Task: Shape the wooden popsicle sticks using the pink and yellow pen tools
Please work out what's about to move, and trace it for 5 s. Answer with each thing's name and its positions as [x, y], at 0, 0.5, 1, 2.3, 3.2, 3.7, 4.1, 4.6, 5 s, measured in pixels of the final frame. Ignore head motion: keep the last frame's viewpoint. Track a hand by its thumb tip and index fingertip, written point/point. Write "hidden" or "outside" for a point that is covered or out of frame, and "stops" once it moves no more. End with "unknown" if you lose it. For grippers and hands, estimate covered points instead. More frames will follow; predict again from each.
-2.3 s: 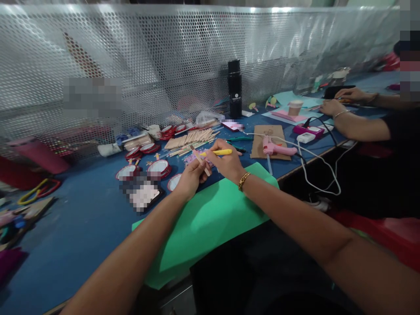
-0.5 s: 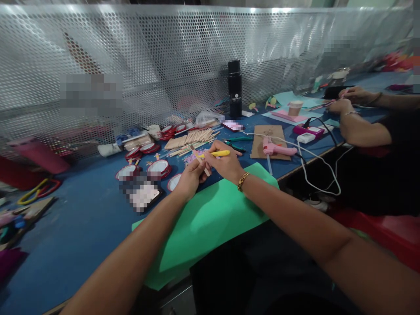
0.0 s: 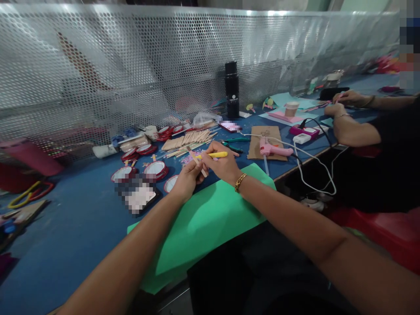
yellow pen tool: [212, 156] [212, 155] [211, 155] [211, 147] [211, 151] [207, 155] stops
right hand: [203, 153]/[209, 158] [202, 153]/[209, 158] [203, 153]/[209, 158] [203, 148]/[205, 149] [204, 151]/[208, 154] [200, 154]/[205, 157] stops

